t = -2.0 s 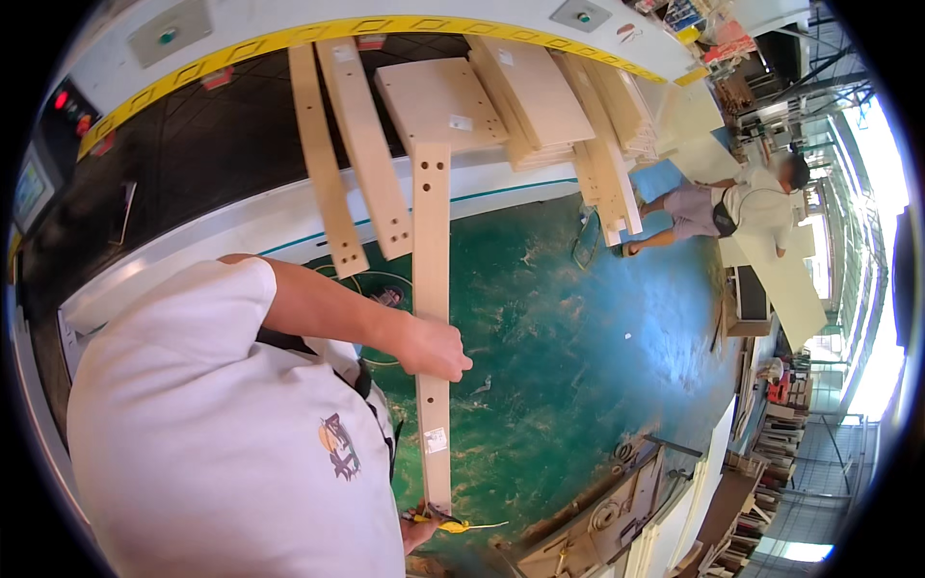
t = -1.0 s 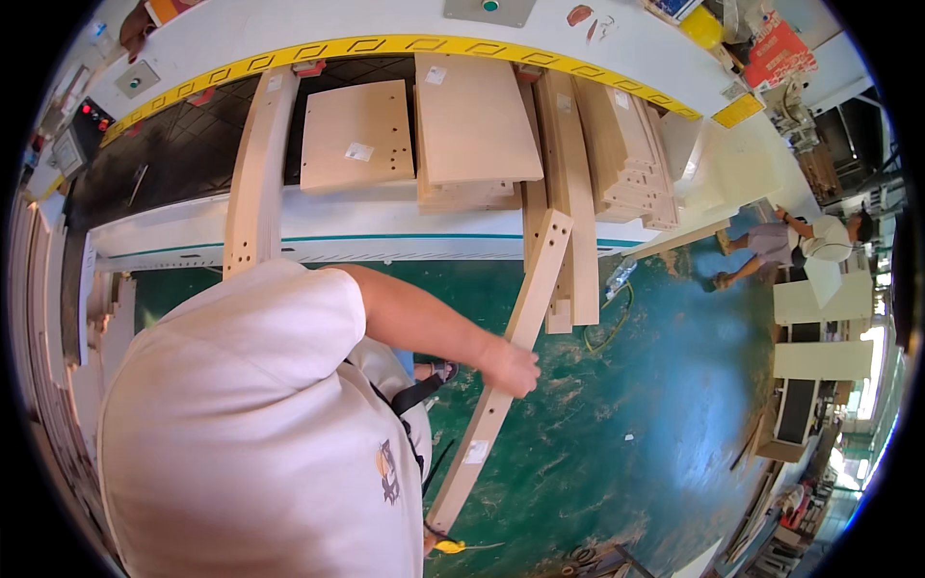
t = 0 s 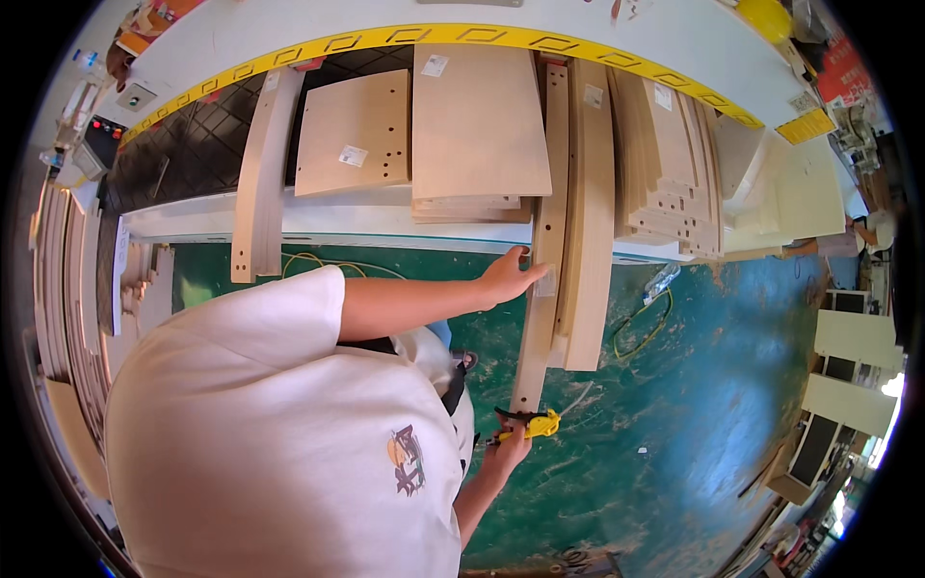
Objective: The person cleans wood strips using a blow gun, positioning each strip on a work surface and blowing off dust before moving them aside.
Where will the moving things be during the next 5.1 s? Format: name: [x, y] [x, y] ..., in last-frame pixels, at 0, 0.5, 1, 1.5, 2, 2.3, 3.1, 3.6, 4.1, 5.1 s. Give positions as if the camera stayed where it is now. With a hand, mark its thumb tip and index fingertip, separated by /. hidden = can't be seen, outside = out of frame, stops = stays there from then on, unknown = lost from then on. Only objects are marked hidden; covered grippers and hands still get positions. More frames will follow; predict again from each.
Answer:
long wood strip with drilled holes and label: [548, 238] [552, 232] [543, 276] [543, 253] [539, 240] [532, 270] [434, 435] [213, 399] [165, 260] [197, 181]
yellow air blow gun with hose: [539, 425] [539, 426] [537, 458] [535, 432] [542, 417] [536, 462] [461, 501] [415, 520] [277, 399] [269, 288]
left hand: [546, 266]/[525, 249] [562, 257]/[542, 252] [555, 335]/[548, 330] [545, 375]/[532, 367] [542, 369]/[533, 375] [562, 274]/[557, 281] [491, 436]/[502, 421] [246, 315]/[272, 318] [233, 212]/[256, 221] [220, 264]/[227, 263]
right hand: [519, 416]/[522, 410] [520, 418]/[521, 413] [517, 447]/[517, 442] [516, 425]/[520, 416] [521, 414]/[527, 402] [515, 412]/[520, 400] [431, 425]/[438, 414] [346, 433]/[351, 423] [264, 391]/[270, 385] [257, 291]/[263, 282]

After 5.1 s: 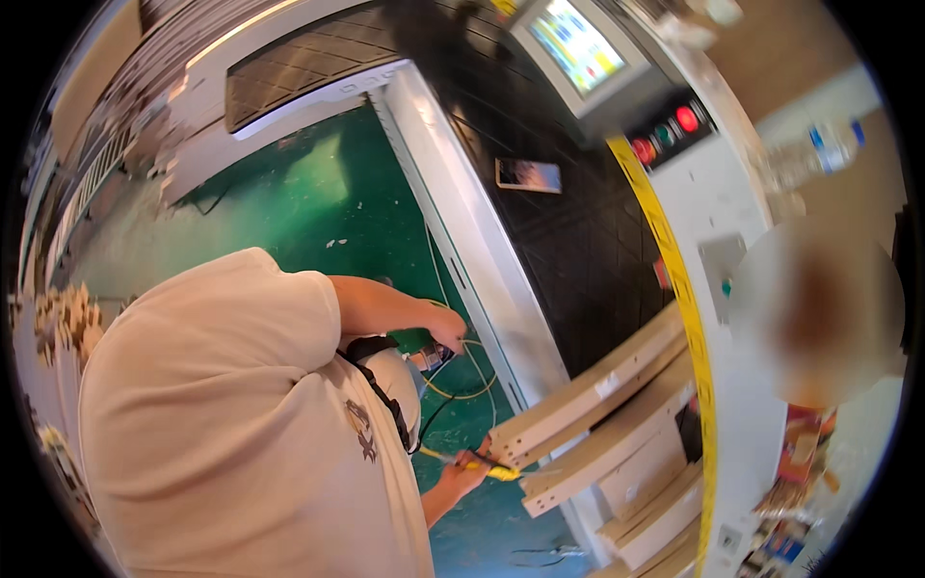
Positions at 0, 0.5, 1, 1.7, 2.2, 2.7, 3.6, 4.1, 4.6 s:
long wood strip with drilled holes and label: [600, 387] hidden hidden [435, 126] stops
long wood strip with drilled holes and label: [243, 25] [243, 25] outside [286, 32] [279, 44] [308, 57] [313, 29] [320, 24] [314, 42]
yellow air blow gun with hose: [500, 471] [453, 332] [402, 167] [316, 70] [414, 27] [299, 63] [269, 70] [268, 63] [333, 48]
left hand: [462, 356]/[456, 341] [326, 163]/[326, 168] [270, 38]/[263, 28] [285, 82]/[285, 64] [268, 99]/[271, 80] [238, 116]/[242, 98] [252, 109]/[250, 92] [260, 103]/[260, 81] [244, 99]/[250, 114]
right hand: [484, 452]/[488, 441] [400, 327]/[409, 325] [390, 180]/[384, 177] [321, 68]/[312, 80] [410, 23]/[415, 39] [306, 55]/[308, 73] [266, 66]/[278, 75] [267, 58]/[278, 68] [335, 43]/[343, 58]

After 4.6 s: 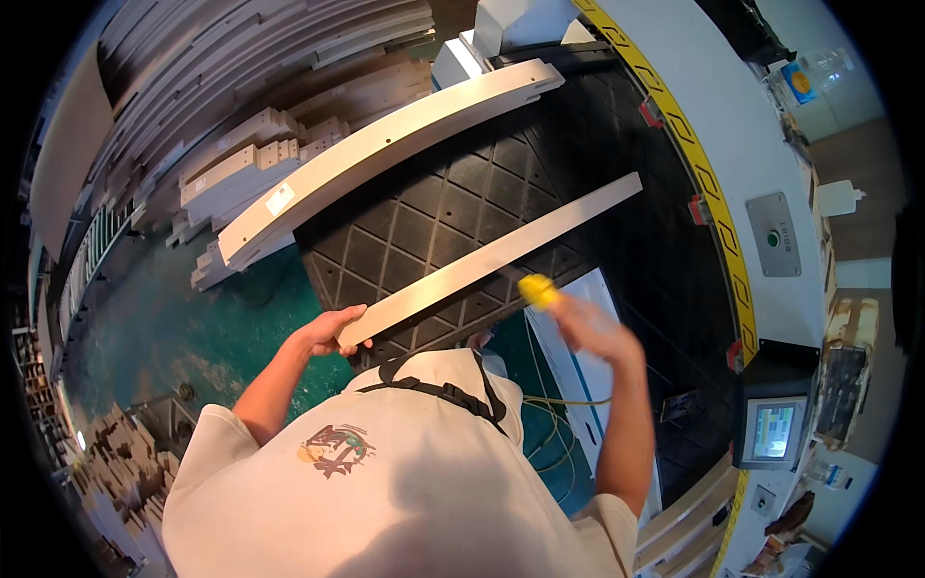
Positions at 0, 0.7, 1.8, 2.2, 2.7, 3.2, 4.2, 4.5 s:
long wood strip with drilled holes and label: [494, 256] [491, 255] [473, 239] [475, 231] [478, 229] [482, 229] [541, 196] [563, 202]
yellow air blow gun with hose: [539, 292] [613, 249] [544, 342] [553, 363] [596, 398] [521, 411] [341, 299] [341, 299]
left hand: [364, 305]/[376, 320] [356, 296]/[380, 321] [337, 278]/[354, 294] [336, 271]/[351, 286] [340, 277]/[353, 290] [342, 275]/[354, 288] [448, 247]/[443, 268] [501, 265]/[475, 276]
right hand: [555, 303]/[551, 307] [616, 260]/[609, 261] [566, 360]/[531, 359] [564, 384]/[562, 383] [602, 420]/[596, 425] [526, 438]/[518, 432] [755, 299]/[762, 292] [803, 219]/[814, 212]

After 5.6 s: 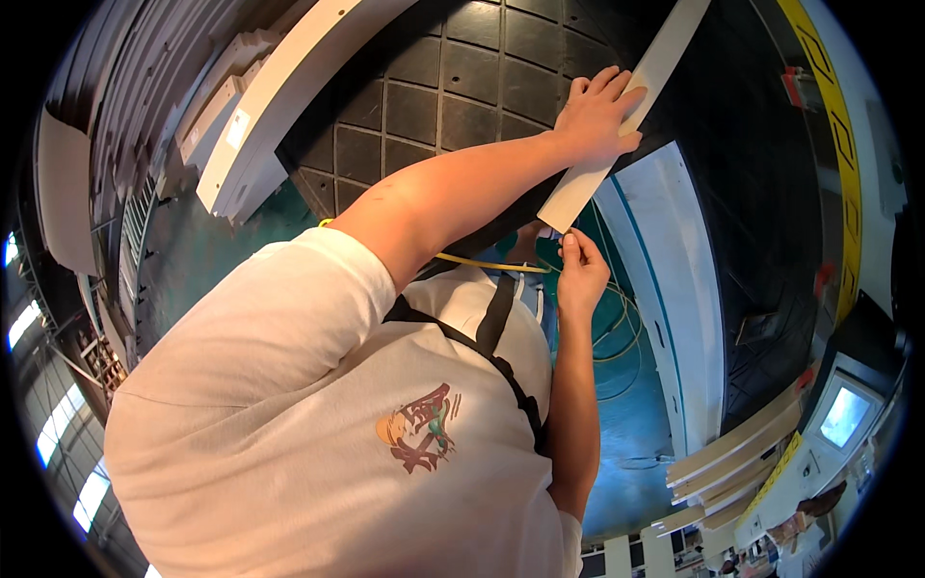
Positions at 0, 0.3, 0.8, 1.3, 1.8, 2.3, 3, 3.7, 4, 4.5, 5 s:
small thin metal blade: [562, 237] [561, 242] [564, 240] [563, 241] [565, 251] [563, 270] [551, 276] [571, 242] [567, 244] [571, 245] [566, 252]

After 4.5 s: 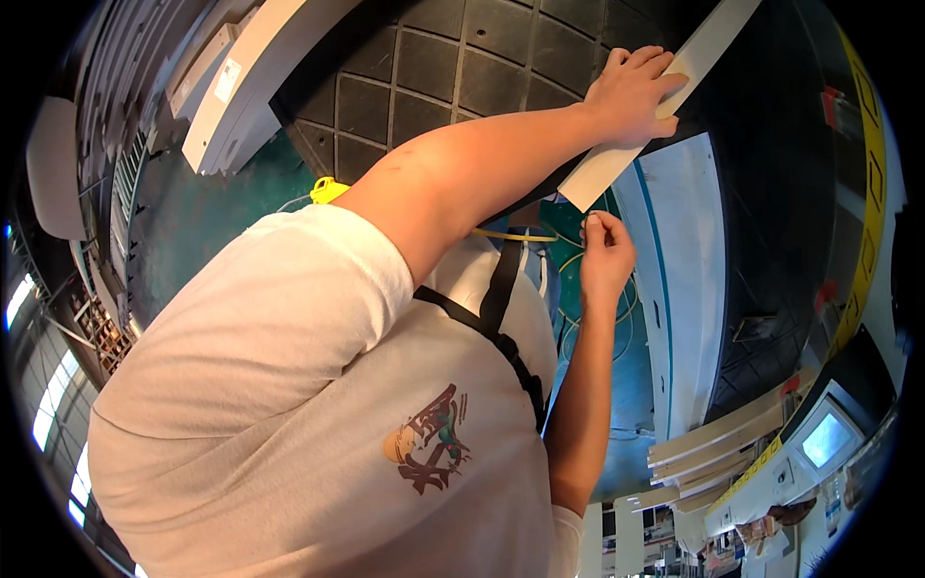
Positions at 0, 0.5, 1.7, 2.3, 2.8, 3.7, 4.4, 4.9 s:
long wood strip with drilled holes and label: [691, 61] [693, 59] [693, 59] [686, 64] [691, 58] [662, 82] [685, 62] [687, 64]
small thin metal blade: [585, 220] [580, 226] [580, 218] [571, 238] [558, 238] [578, 213] [577, 217] [576, 245]
right hand: [591, 216]/[589, 214] [578, 221]/[579, 220] [584, 213]/[581, 214] [581, 223]/[576, 227] [568, 230]/[570, 229] [586, 215]/[584, 217] [582, 213]/[578, 208] [588, 222]/[582, 220]

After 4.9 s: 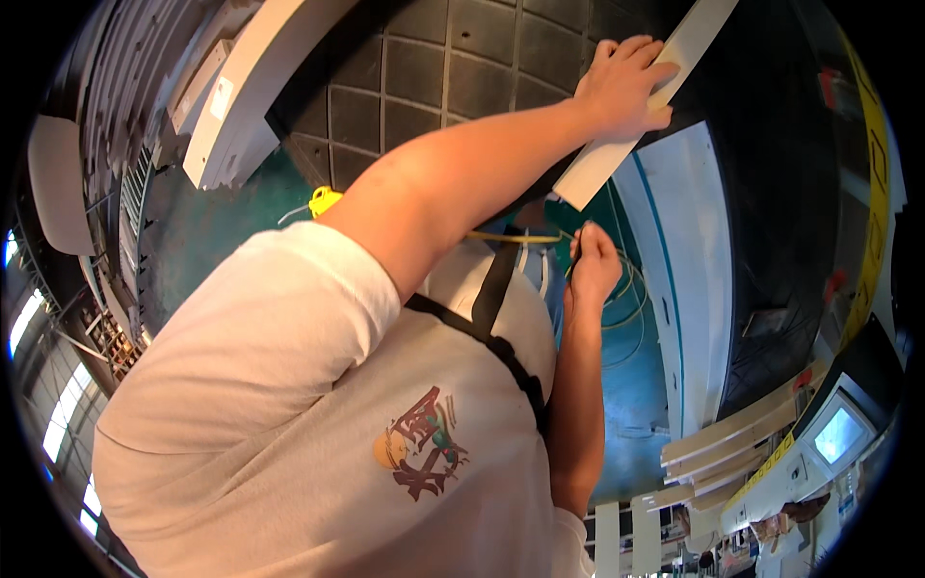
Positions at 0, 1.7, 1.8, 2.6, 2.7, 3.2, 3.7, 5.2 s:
long wood strip with drilled holes and label: [681, 55] [678, 57] [681, 57] [558, 7] [554, 8] [543, 21] [529, 46] [581, 40]
yellow air blow gun with hose: [324, 201] [324, 201] [324, 201] [324, 201] [324, 201] [324, 201] [307, 234] [781, 397]
small thin metal blade: [577, 246] [563, 229] [555, 239] [856, 307] [894, 326] hidden hidden hidden
left hand: [665, 114]/[674, 73] [664, 113]/[673, 72] [664, 113]/[673, 72] [465, 68]/[475, 23] [454, 79]/[453, 30] [389, 113]/[384, 68] [397, 224]/[398, 193] [417, 116]/[421, 83]
right hand: [587, 222]/[582, 220] [576, 213]/[570, 216] [569, 220]/[563, 223] [852, 329]/[861, 330] unknown

